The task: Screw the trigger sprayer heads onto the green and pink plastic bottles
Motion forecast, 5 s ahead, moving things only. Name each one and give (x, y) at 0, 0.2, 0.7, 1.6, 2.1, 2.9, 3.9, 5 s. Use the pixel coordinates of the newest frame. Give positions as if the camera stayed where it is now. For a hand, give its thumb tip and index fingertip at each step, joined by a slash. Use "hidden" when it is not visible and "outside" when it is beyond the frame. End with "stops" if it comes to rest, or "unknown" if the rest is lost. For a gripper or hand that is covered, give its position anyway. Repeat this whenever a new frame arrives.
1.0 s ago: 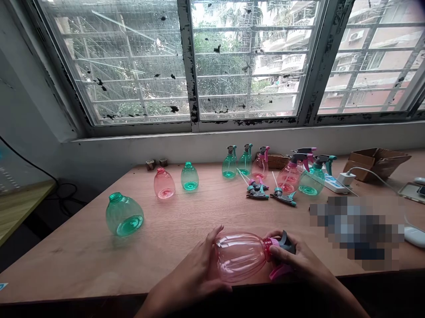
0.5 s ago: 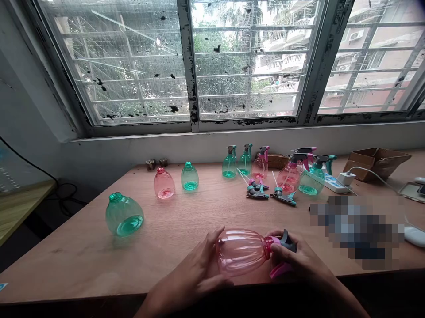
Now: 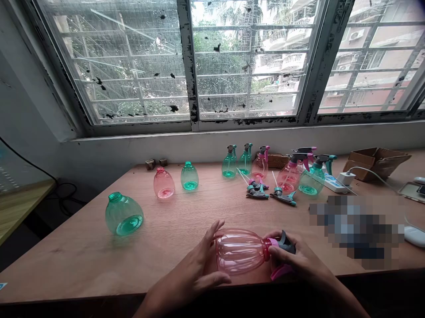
pink and grey trigger sprayer head: (282, 254) (282, 254) (282, 254) (282, 255) (281, 254) (281, 254) (282, 254) (278, 245)
left hand: (229, 279)/(219, 221) (228, 285)/(220, 223) (228, 272)/(216, 221) (224, 263)/(215, 220) (227, 271)/(215, 221) (229, 285)/(218, 224) (229, 285)/(218, 224) (225, 267)/(223, 226)
right hand: (266, 247)/(265, 245) (266, 248)/(265, 246) (267, 248)/(267, 249) (266, 249)/(266, 248) (268, 248)/(266, 245) (267, 249)/(265, 244) (267, 249)/(265, 244) (265, 233)/(264, 241)

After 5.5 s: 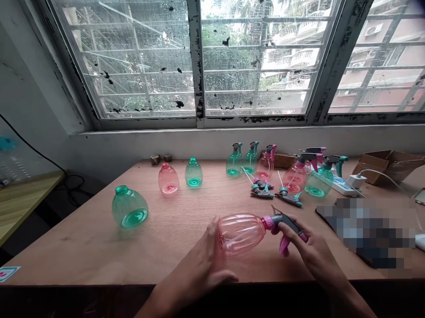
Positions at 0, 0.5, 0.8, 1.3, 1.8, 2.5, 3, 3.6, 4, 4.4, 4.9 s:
pink plastic bottle: (242, 233) (238, 180) (235, 175) stops
pink and grey trigger sprayer head: (284, 227) (245, 161) (237, 151) stops
large green plastic bottle: (129, 208) (129, 208) (129, 208) (129, 208) (169, 213) (207, 221) (220, 229) (235, 237) (234, 241) (236, 244) (237, 244)
teal and grey trigger sprayer head: (262, 194) (262, 194) (262, 194) (262, 194) (258, 203) (301, 230) (273, 234) (279, 242) (282, 244) stops
left hand: (233, 275)/(222, 218) (232, 277)/(228, 229) (233, 280)/(229, 230) (190, 220)/(181, 193) (174, 209)/(168, 186) (205, 233)/(207, 210) (217, 242)/(216, 212) (234, 255)/(231, 223) (234, 263)/(221, 218) (225, 247)/(221, 219) (230, 256)/(216, 214)
right hand: (279, 225)/(274, 224) (244, 163)/(246, 164) (236, 156)/(237, 152) (250, 156)/(253, 152) (260, 209)/(254, 203) (321, 233)/(307, 222) (276, 234)/(270, 224) (264, 244)/(261, 235) stops

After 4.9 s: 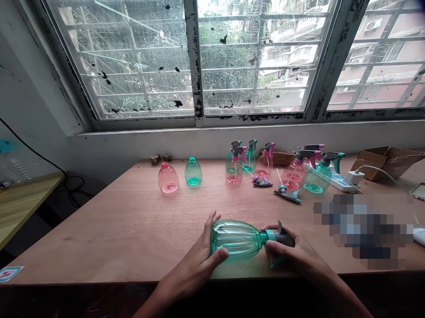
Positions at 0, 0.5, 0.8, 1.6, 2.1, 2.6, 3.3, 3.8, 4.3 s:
large green plastic bottle: (236, 240) (236, 238) (239, 237) (237, 238) (239, 244) (239, 240) (239, 233) (240, 251) (240, 248)
left hand: (230, 251)/(216, 211) (229, 251)/(214, 212) (235, 259)/(215, 213) (231, 252)/(219, 215) (237, 270)/(219, 215) (235, 262)/(220, 216) (233, 253)/(224, 221) (218, 231)/(210, 251) unknown

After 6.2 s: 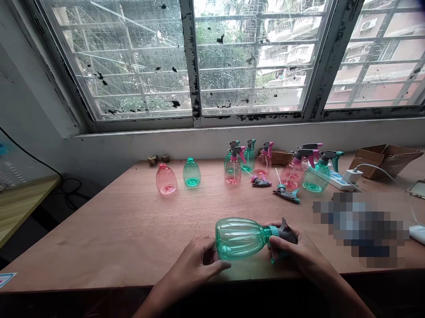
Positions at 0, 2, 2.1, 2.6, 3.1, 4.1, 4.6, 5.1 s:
left hand: (235, 264)/(221, 268) (230, 264)/(217, 254) (230, 260)/(219, 254) (232, 263)/(215, 260) (231, 258)/(223, 263) (232, 261)/(220, 266) unknown

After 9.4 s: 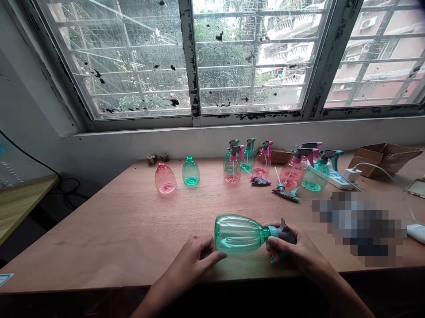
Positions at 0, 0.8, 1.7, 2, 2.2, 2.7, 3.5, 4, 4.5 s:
left hand: (226, 251)/(212, 262) (221, 242)/(210, 265) (230, 261)/(213, 265) (226, 250)/(212, 264) (228, 259)/(213, 264) (228, 254)/(213, 265) (225, 247)/(212, 266) (225, 247)/(212, 268) (221, 240)/(213, 254)

